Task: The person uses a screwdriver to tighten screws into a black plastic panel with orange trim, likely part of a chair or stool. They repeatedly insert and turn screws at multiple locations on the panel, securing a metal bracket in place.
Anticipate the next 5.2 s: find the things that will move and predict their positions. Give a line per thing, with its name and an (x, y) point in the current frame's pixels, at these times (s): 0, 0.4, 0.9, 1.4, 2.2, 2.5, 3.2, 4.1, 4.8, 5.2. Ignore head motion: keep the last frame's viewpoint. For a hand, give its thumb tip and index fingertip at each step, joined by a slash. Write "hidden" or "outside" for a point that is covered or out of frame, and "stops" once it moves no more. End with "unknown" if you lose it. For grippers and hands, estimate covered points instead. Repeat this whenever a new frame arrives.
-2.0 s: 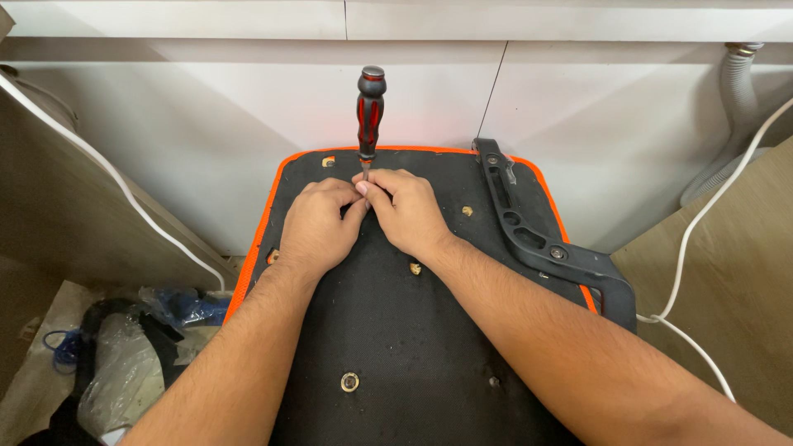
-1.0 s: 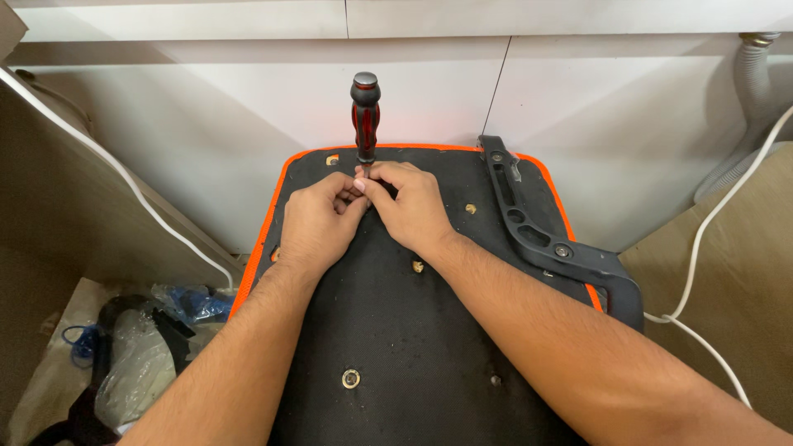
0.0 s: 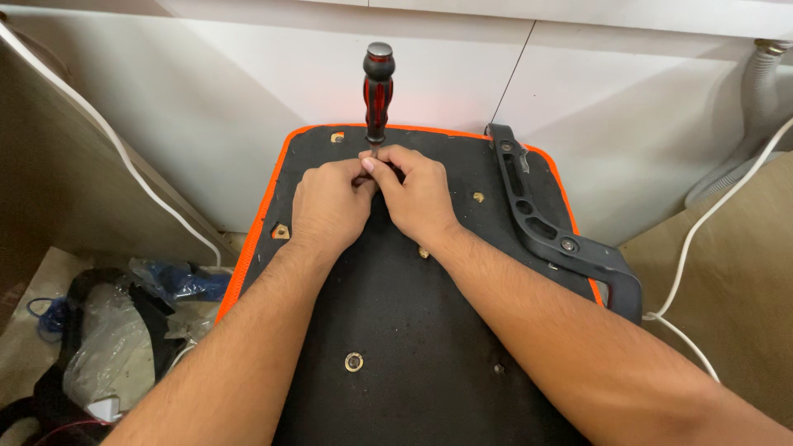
red and black screwdriver: (377, 102) (395, 97) (399, 110) (382, 100) (385, 113) (385, 109) (432, 114) (632, 140) (571, 125) (575, 123)
left hand: (374, 177)/(371, 181) (379, 177)/(375, 179) (378, 174)/(374, 173) (374, 171)/(377, 168) (373, 174)/(375, 176) (373, 172)/(375, 179) (382, 194)/(384, 177) (413, 221)/(411, 190) (495, 247)/(501, 210) (497, 250)/(502, 209)
right hand: (368, 163)/(367, 158) (375, 158)/(374, 161) (374, 159)/(376, 163) (375, 158)/(370, 149) (370, 161)/(367, 152) (370, 162)/(368, 156) (392, 156)/(395, 146) (714, 92)/(623, 131) (633, 83)/(555, 131) (637, 82)/(560, 132)

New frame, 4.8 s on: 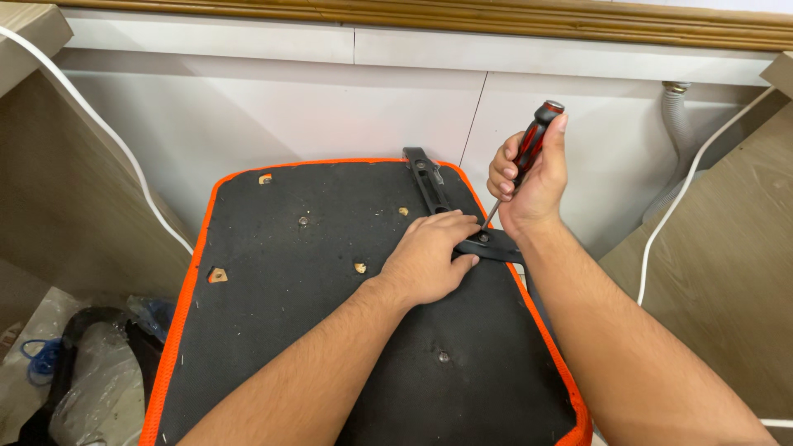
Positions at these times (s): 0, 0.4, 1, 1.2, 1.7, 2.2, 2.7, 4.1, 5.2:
red and black screwdriver: (528, 151) (531, 149) (546, 160) (563, 164) (580, 173) (573, 185) (499, 212) (502, 234) (459, 269)
left hand: (475, 259)/(478, 227) (477, 261)/(479, 226) (500, 276)/(507, 238) (507, 283)/(514, 244) (520, 248)/(517, 224) (441, 240)/(443, 232) (412, 278)/(414, 258) (407, 272)/(415, 261) (446, 285)/(428, 265)
right hand: (572, 117)/(517, 157) (575, 115)/(520, 157) (591, 130)/(542, 157) (617, 131)/(552, 160) (643, 126)/(573, 149) (642, 139)/(586, 150) (522, 194)/(524, 190) (533, 208)/(528, 202) (457, 278)/(438, 249)

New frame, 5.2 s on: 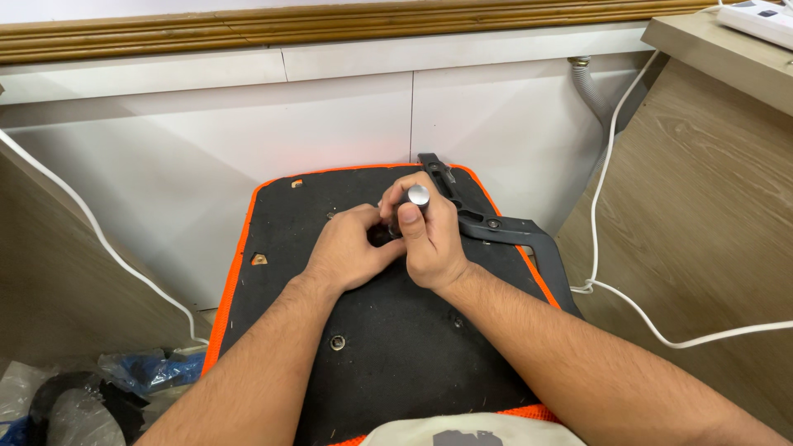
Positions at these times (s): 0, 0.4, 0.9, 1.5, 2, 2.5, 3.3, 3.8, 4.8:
red and black screwdriver: (408, 211) (415, 194) (379, 169) (417, 196) (405, 190) (410, 190) (412, 188) (414, 187) (425, 190)
left hand: (407, 243)/(390, 232) (421, 209)/(417, 202) (393, 185)/(395, 193) (420, 226)/(413, 221) (410, 220)/(395, 214) (406, 214)/(403, 208) (409, 219)/(412, 209) (402, 216)/(406, 207) (404, 223)/(406, 213)
right hand: (405, 211)/(390, 203) (409, 199)/(400, 165) (398, 190)/(401, 156) (423, 177)/(410, 170) (397, 192)/(406, 160) (392, 203)/(397, 180) (405, 202)/(395, 187) (411, 202)/(397, 187) (401, 204)/(405, 197)

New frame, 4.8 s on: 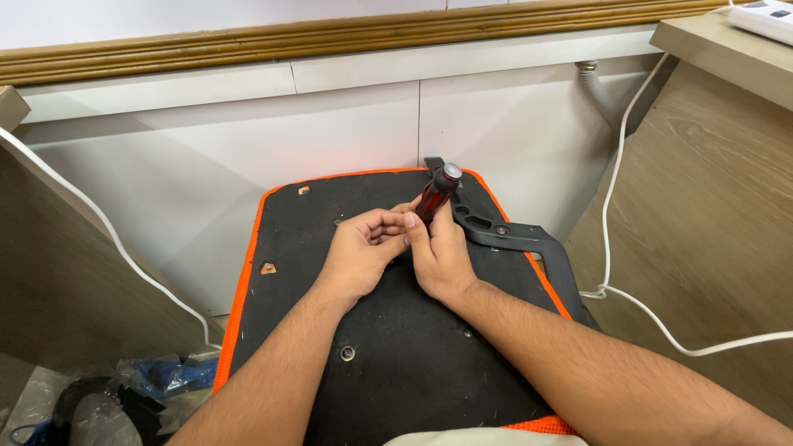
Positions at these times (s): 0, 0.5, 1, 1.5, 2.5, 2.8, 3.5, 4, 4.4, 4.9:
red and black screwdriver: (432, 199) (401, 192) (410, 188) (413, 182) (418, 182) (418, 182) (422, 183) (423, 185) (412, 182) (411, 183)
left hand: (411, 233)/(413, 222) (399, 230)/(393, 223) (399, 232)/(403, 226) (398, 231)/(398, 221) (400, 237)/(398, 230) (399, 238)/(397, 232) (397, 239)/(396, 236) (400, 236)/(400, 230) (395, 238)/(393, 237) (397, 235)/(395, 237)

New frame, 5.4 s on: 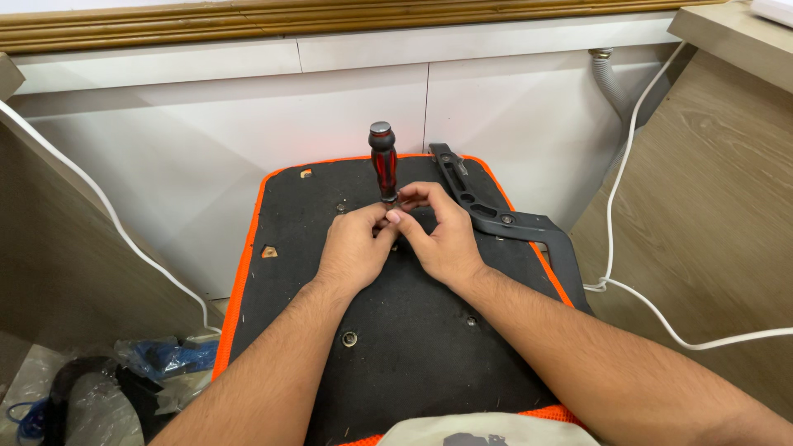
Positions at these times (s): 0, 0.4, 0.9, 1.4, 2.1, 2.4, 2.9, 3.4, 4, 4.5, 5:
red and black screwdriver: (385, 167) (403, 176) (409, 192) (398, 207) (387, 183) (376, 187) (377, 197) (384, 194) (387, 190) (385, 192) (386, 199)
left hand: (398, 221)/(394, 232) (402, 221)/(396, 230) (414, 234)/(397, 228) (388, 224)/(378, 203) (376, 204)/(371, 172) (364, 194)/(362, 177) (355, 190)/(353, 190) (371, 197)/(356, 198) (368, 194)/(362, 179) (368, 195)/(365, 183) (374, 199)/(364, 194)
right hand: (391, 215)/(401, 193) (398, 208)/(413, 176) (431, 158)/(404, 181) (380, 202)/(391, 211) (373, 183)/(385, 169) (382, 186)/(376, 161) (376, 209)/(379, 181) (374, 209)/(377, 188) (374, 208)/(375, 177) (374, 207)/(369, 179) (376, 214)/(375, 193)

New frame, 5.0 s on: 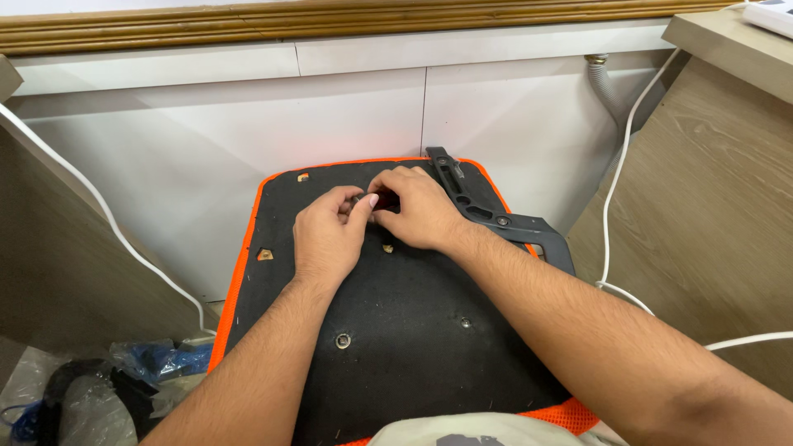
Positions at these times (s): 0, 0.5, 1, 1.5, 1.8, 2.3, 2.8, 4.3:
red and black screwdriver: (384, 201) (385, 198) (389, 196) (394, 200) (396, 204) (401, 201) (399, 231) (390, 206)
left hand: (372, 200)/(363, 196) (378, 205)/(372, 185) (388, 201)/(381, 177) (386, 201)/(375, 190) (387, 198)/(377, 203) (385, 201)/(374, 206) (386, 203)/(372, 206) (378, 204)/(367, 204)
right hand: (374, 215)/(373, 195) (379, 212)/(375, 189) (387, 210)/(381, 183) (387, 215)/(386, 191) (385, 221)/(385, 198) (386, 222)/(390, 197) (391, 252)/(393, 225) (383, 216)/(380, 194)

